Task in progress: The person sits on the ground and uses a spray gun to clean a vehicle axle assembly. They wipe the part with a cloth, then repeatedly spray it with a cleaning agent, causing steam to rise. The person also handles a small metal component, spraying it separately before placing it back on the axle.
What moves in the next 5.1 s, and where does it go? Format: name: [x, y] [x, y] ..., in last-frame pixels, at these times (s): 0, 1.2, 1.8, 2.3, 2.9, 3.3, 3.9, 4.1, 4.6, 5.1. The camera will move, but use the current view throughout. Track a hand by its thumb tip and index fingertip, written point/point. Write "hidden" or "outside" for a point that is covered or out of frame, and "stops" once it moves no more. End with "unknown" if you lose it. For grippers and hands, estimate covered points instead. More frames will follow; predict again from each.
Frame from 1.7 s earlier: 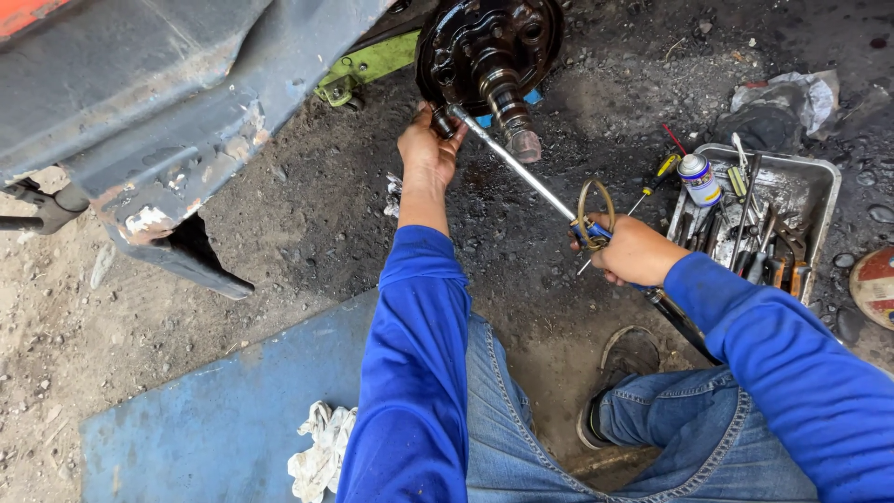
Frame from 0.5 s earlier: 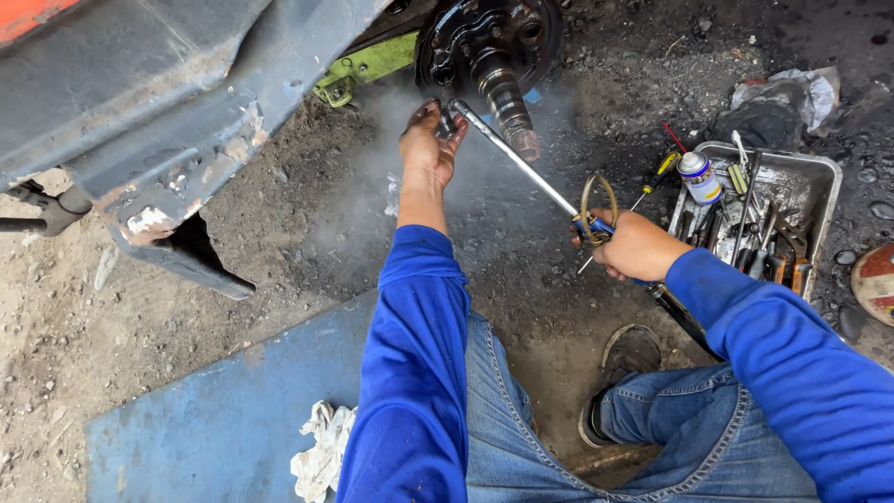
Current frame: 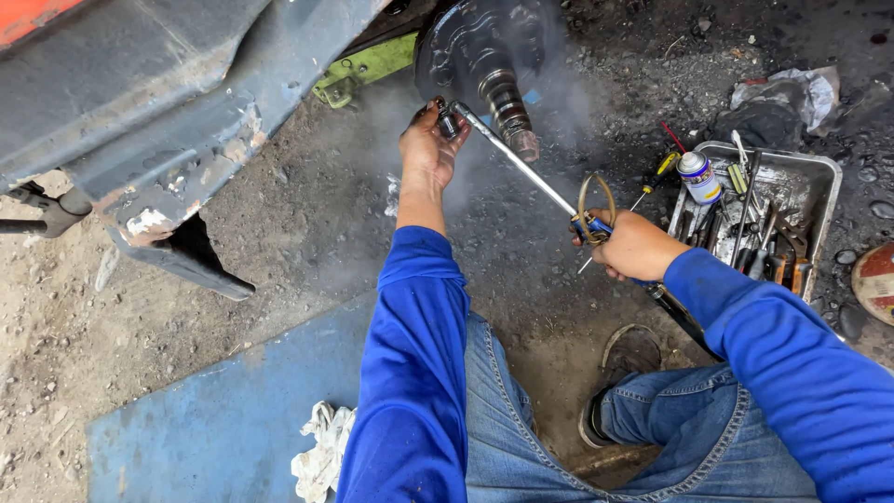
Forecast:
small dark metal component: [448, 123] [446, 123] [435, 122] [435, 123] [438, 126] [429, 137] [432, 121] stops
left hand: [432, 103]/[439, 103] [429, 103]/[436, 107] [419, 106]/[427, 109] [417, 114]/[422, 116] [423, 117]/[424, 118] [435, 113]/[439, 116] [455, 130]/[437, 111] [452, 129]/[433, 105] [450, 138]/[442, 108] [451, 140]/[443, 107]
right hand: [593, 255]/[585, 218] [594, 256]/[586, 217] [592, 258]/[585, 221] [589, 260]/[581, 223] [591, 259]/[584, 219] [607, 247]/[590, 214] [612, 256]/[576, 231] [608, 257]/[575, 234] stops

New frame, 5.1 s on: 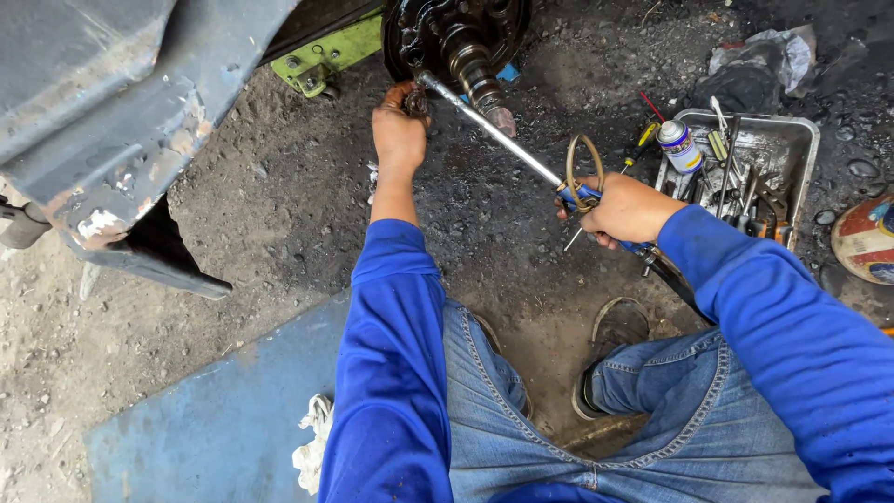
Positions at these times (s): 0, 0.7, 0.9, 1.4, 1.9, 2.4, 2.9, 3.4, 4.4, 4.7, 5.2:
left hand: [428, 118]/[417, 84] [423, 105]/[404, 75] stops

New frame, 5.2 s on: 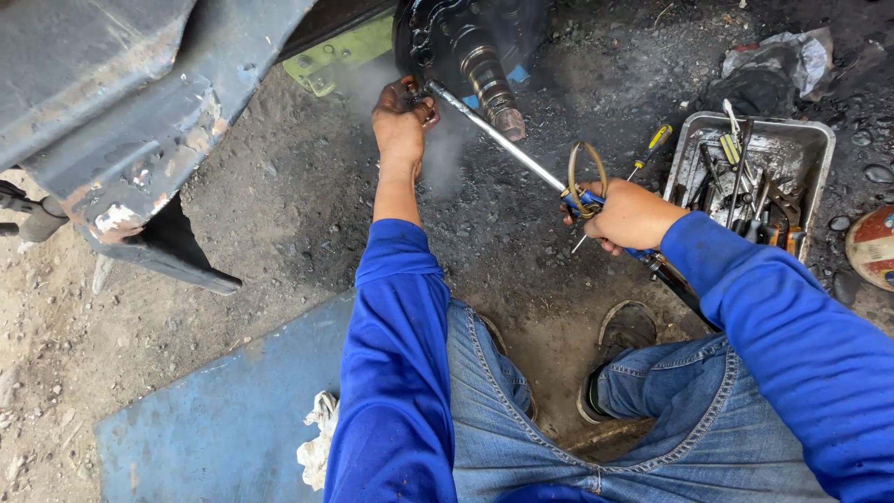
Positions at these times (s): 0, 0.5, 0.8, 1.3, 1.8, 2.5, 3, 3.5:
long-nozzle spray gun with blue handle: [560, 187] [563, 183] [564, 184] [561, 186] [567, 181] [569, 186] [563, 185] [585, 159]
small dark metal component: [415, 95] [418, 94] [412, 93] [410, 95] [417, 93] [415, 94] [412, 95] [393, 112]
left hand: [430, 101]/[414, 77] [423, 100]/[415, 80] [426, 98]/[411, 78] [426, 101]/[414, 73] [424, 104]/[414, 73] [427, 109]/[410, 71] [431, 104]/[417, 79] [398, 96]/[398, 97]
right hand: [590, 231]/[561, 212] [593, 229]/[564, 207] [594, 229]/[563, 204] [591, 230]/[562, 215] [595, 227]/[565, 205] [598, 229]/[566, 210] [592, 230]/[563, 211] [620, 211]/[598, 185]

